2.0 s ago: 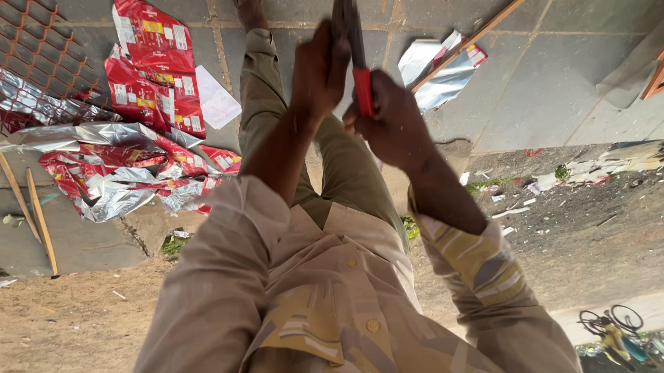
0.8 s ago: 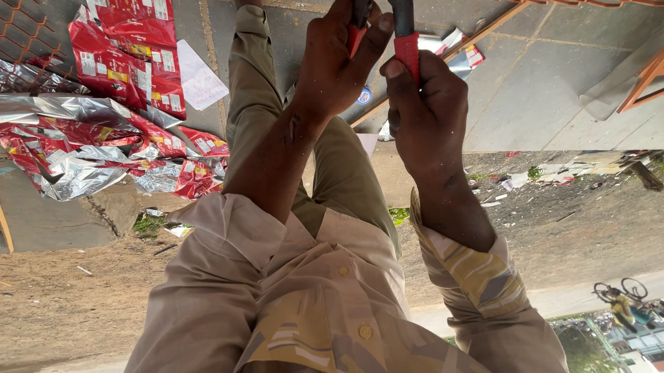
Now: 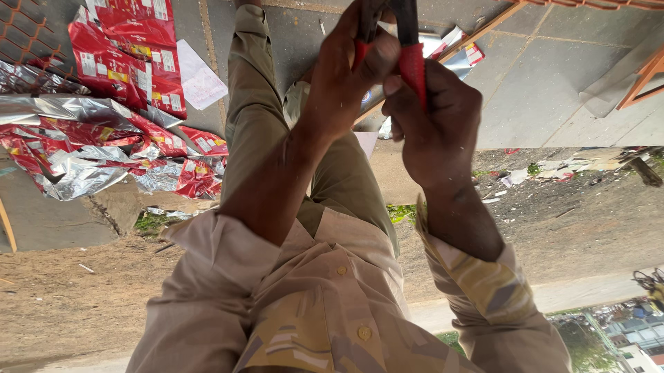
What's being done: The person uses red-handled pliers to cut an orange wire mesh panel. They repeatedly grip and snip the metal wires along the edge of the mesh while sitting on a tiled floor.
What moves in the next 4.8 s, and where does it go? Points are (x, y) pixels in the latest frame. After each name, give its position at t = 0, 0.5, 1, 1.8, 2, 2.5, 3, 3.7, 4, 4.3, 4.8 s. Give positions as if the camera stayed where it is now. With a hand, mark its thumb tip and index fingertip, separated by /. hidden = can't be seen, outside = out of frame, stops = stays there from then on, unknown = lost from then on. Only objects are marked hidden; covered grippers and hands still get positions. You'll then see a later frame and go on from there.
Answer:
red-handled cutting pliers: (394, 16) (385, 3) outside (395, 12) (380, 39) (392, 61) (511, 170) (507, 214) (518, 225) (518, 219) (528, 228)
left hand: (390, 46)/(391, 9) (404, 51)/(390, 29) (411, 38)/(391, 46) (384, 42)/(375, 21) (381, 57)/(375, 55) (395, 87)/(399, 73) (486, 194)/(501, 158) (496, 222)/(539, 194) (501, 241)/(536, 208) (513, 230)/(542, 216) (506, 260)/(536, 188)
right hand: (393, 76)/(385, 83) (397, 67)/(445, 22) (415, 77)/(432, 25) (401, 81)/(402, 67) (378, 99)/(391, 81) (376, 145)/(394, 93) (448, 286)/(487, 241) (436, 284)/(482, 263) (439, 293)/(487, 276) (429, 299)/(486, 275) (428, 302)/(486, 277)

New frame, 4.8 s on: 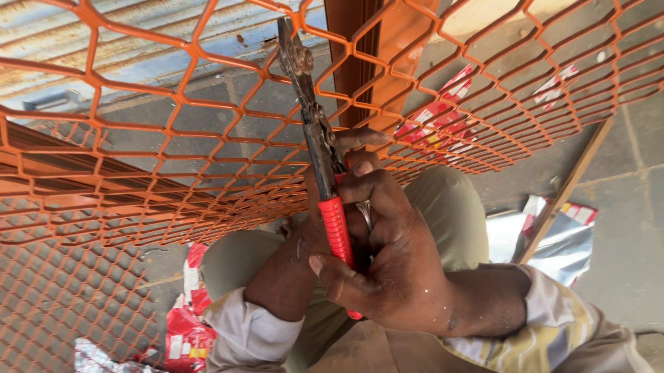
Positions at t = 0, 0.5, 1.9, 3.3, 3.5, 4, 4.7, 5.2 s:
red-handled cutting pliers: (322, 153) (324, 148) (311, 142) (386, 124) (397, 123) (404, 120) (403, 128) (389, 151)
left hand: (340, 188)/(355, 152) (324, 195)/(386, 146) (330, 176)/(342, 126) (426, 180)/(398, 134) (426, 184)/(400, 135) (421, 187)/(400, 141) (396, 154)/(402, 138) (383, 160)/(375, 123)
right hand: (320, 264)/(336, 208) (315, 257)/(333, 189) (321, 282)/(359, 144) (462, 260)/(418, 161) (469, 254)/(432, 163) (488, 244)/(450, 169) (475, 266)/(415, 161) (414, 255)/(380, 182)

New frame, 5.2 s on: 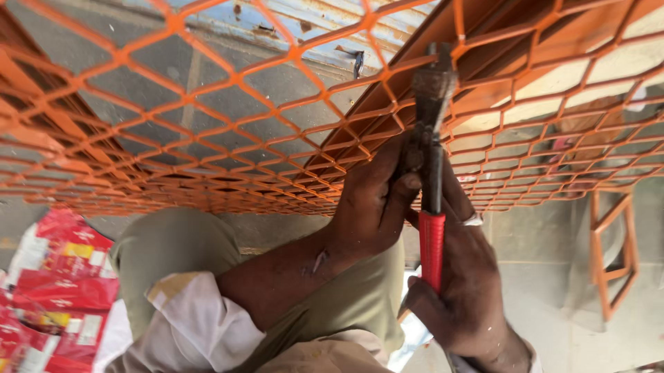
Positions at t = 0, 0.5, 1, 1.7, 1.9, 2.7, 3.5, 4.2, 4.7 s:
red-handled cutting pliers: (428, 166) (440, 165) (437, 185) (420, 188) (416, 189) (408, 182) (406, 180) (416, 165) (455, 162)
left hand: (413, 172)/(414, 134) (431, 174)/(425, 128) (460, 227)/(438, 171) (426, 251)/(428, 164) (430, 245)/(436, 162) (433, 248)/(420, 155) (433, 241)/(428, 159) (463, 206)/(453, 154) (487, 217)/(453, 156)
right hand: (423, 276)/(420, 193) (429, 275)/(437, 199) (445, 352)/(421, 207) (383, 365)/(430, 204) (376, 364)/(423, 202) (353, 360)/(422, 203) outside/(460, 198) (419, 321)/(466, 172) (414, 258)/(441, 199)

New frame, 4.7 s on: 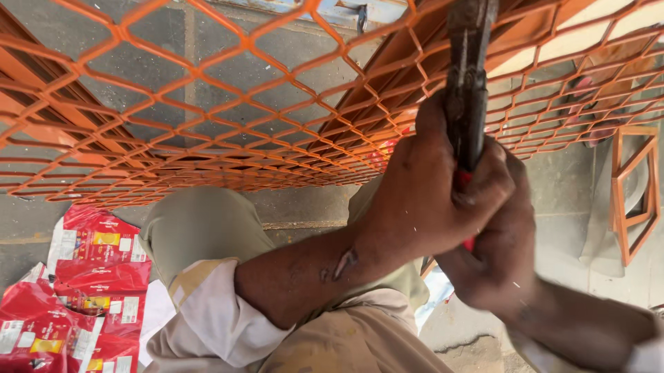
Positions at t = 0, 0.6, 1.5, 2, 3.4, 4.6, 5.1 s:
red-handled cutting pliers: (467, 109) (438, 140) (394, 150) (391, 160) (408, 170) (411, 171) (413, 167)
left hand: (505, 168)/(463, 102) (435, 159)/(426, 109) (389, 168)/(376, 118) (388, 178)/(373, 127) (401, 190)/(402, 132) (405, 195)/(406, 147) (438, 269)/(387, 124)
right hand: (424, 219)/(452, 153) (401, 231)/(429, 184) (414, 232)/(412, 188) (410, 246)/(400, 201) (432, 264)/(407, 215) (431, 263)/(405, 211) (412, 296)/(356, 220)

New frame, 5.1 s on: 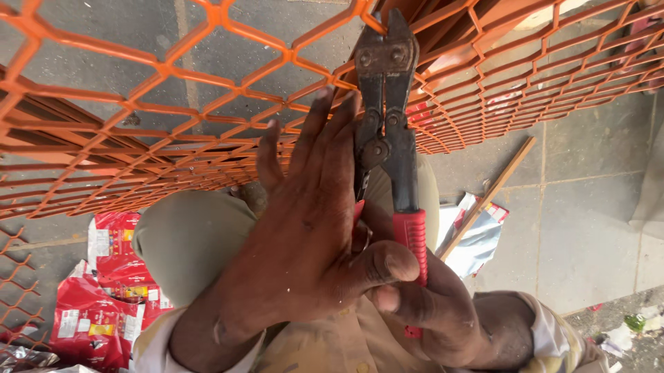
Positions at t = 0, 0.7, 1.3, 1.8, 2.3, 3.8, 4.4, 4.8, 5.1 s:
red-handled cutting pliers: (388, 157) (371, 137) (375, 141) (377, 169) (375, 143) (355, 168) (349, 170) stops
left hand: (419, 268)/(356, 113) (373, 178)/(372, 148) (392, 173)/(394, 147) (380, 199)/(389, 174) (377, 178)/(388, 140) (349, 205)/(396, 141) (351, 221)/(394, 142) (353, 213)/(392, 150) (347, 216)/(391, 157)
right hand: (388, 299)/(338, 216) (354, 231)/(340, 231) (382, 222)/(396, 192) (402, 259)/(417, 209) (400, 241)/(412, 186) (335, 299)/(373, 211) (331, 308)/(368, 213) (329, 309)/(363, 212) (331, 318)/(364, 212)

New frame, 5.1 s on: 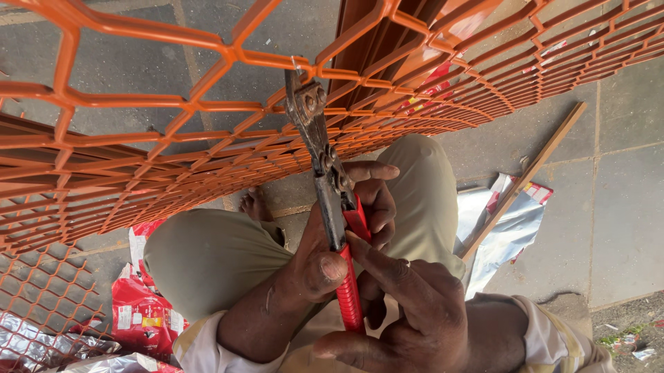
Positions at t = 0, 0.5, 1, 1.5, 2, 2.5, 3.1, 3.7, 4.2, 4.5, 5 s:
red-handled cutting pliers: (332, 192) (340, 194) (339, 191) (337, 182) (323, 167) (295, 130) (293, 125) (305, 158) (306, 159) (309, 158) (313, 161)
left hand: (320, 266)/(391, 167) (326, 270)/(393, 174) (329, 266)/(381, 180) (377, 242)/(384, 162) (368, 207)/(374, 189) (304, 156)/(311, 132) (297, 159)/(321, 138) (297, 222)/(302, 186) (298, 221)/(307, 183) stops
right hand: (324, 353)/(357, 238) (360, 372)/(402, 187) (348, 350)/(395, 189) (352, 307)/(384, 177) (334, 289)/(392, 180) (369, 211)/(382, 167) (364, 225)/(353, 182) (363, 242)/(350, 210) (362, 244)/(351, 205) (362, 245)/(351, 208) (362, 250)/(351, 215)

